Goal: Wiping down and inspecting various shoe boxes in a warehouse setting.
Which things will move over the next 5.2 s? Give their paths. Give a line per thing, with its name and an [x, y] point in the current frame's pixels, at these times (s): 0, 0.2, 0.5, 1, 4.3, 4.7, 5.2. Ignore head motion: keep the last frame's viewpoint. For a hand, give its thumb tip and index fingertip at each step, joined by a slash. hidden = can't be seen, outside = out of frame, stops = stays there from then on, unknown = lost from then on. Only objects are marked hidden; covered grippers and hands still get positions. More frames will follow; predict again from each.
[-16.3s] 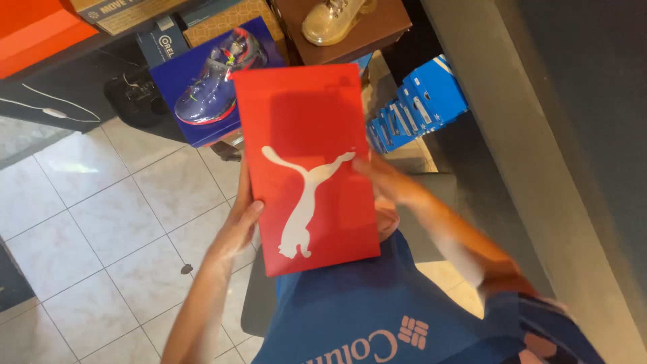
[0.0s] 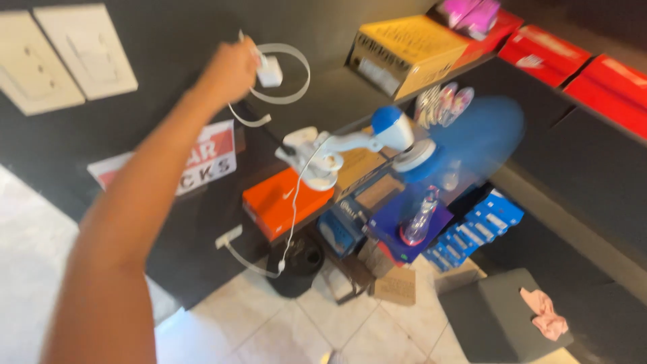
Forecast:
white charger with cable: [269, 73] [246, 70] [192, 253] outside outside hidden hidden
left hand: [249, 59]/[253, 61] [185, 67]/[182, 77] [165, 238]/[159, 250] outside outside outside outside
right hand: [370, 346]/[367, 351] [364, 359]/outside [366, 349]/[366, 359] outside/[356, 348] outside outside outside

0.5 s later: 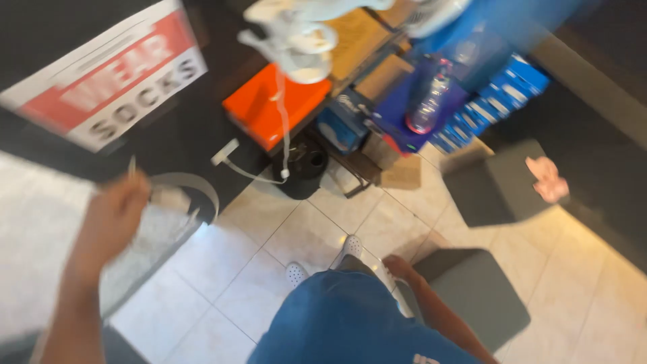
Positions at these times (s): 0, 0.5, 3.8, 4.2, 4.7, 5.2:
white charger with cable: [172, 199] [377, 293] outside hidden hidden hidden
left hand: [145, 189]/[144, 202] [362, 284]/[353, 285] [563, 298]/[554, 294] [615, 283]/[609, 286] [629, 269]/[616, 272] [624, 218]/[621, 224]
right hand: [382, 258]/[384, 267] [361, 299]/[366, 260] outside outside outside outside

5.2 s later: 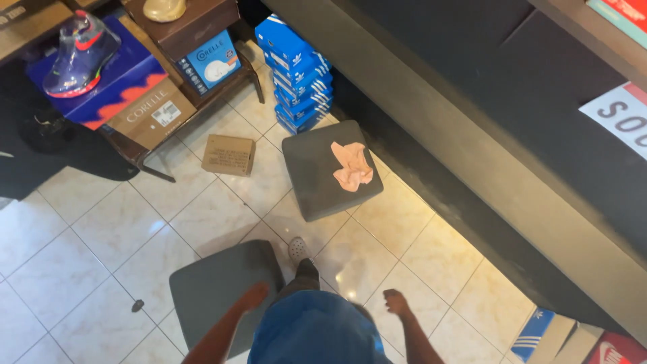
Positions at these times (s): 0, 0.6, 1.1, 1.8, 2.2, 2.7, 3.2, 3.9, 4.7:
brown cardboard Nike shoe box: [228, 155] [228, 155] [228, 155] [273, 89] [270, 108] [278, 109] [264, 111] [236, 77] [258, 75]
pink cloth: [351, 166] [351, 166] [351, 166] [412, 143] [395, 159] [391, 168] [382, 174] [361, 175] [371, 173]
dark gray cube ottoman: [332, 169] [332, 169] [332, 169] [387, 143] [367, 164] [363, 167] [352, 167] [342, 153] [349, 147]
left hand: [274, 285]/[270, 292] [279, 231]/[278, 231] [257, 174]/[255, 175] [299, 104]/[294, 95] [299, 120]/[291, 113] [299, 123]/[294, 119] [270, 126]/[263, 128] [230, 91]/[222, 86] [241, 92]/[236, 90]
right hand: [382, 305]/[381, 290] [383, 216]/[385, 218] [394, 190]/[395, 196] [410, 97]/[417, 98] [393, 111]/[399, 113] [391, 121]/[398, 121] [385, 123]/[392, 123] [378, 140]/[388, 147] [393, 140]/[394, 142]

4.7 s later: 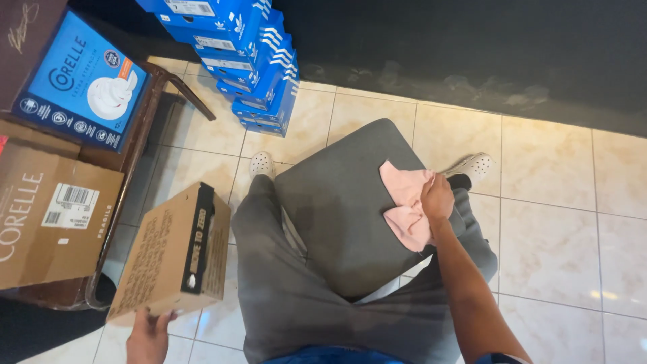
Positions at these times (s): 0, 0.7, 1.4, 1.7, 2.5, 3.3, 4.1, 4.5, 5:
brown cardboard Nike shoe box: [170, 255] [209, 189] [310, 164] [313, 163] [310, 184] [329, 180] [360, 183] stops
pink cloth: [407, 205] [385, 171] [387, 208] [386, 226] [403, 175] [372, 170] [358, 214] [382, 157] [347, 201]
dark gray cube ottoman: [364, 209] [357, 191] [351, 208] [351, 208] [357, 196] [333, 195] stops
left hand: [168, 314]/[157, 315] [174, 250]/[167, 249] [257, 185]/[269, 179] [235, 181]/[247, 171] [283, 238]/[280, 239] [297, 187]/[287, 170] [310, 220]/[311, 222] [312, 219]/[315, 218] [310, 216]/[314, 213]
right hand: [430, 180]/[432, 178] [381, 140]/[383, 123] [389, 196]/[394, 180] [395, 237]/[395, 227] [413, 177]/[417, 171] [350, 183]/[357, 166] [329, 231]/[323, 209] [346, 161]/[351, 141] [361, 201]/[369, 200]

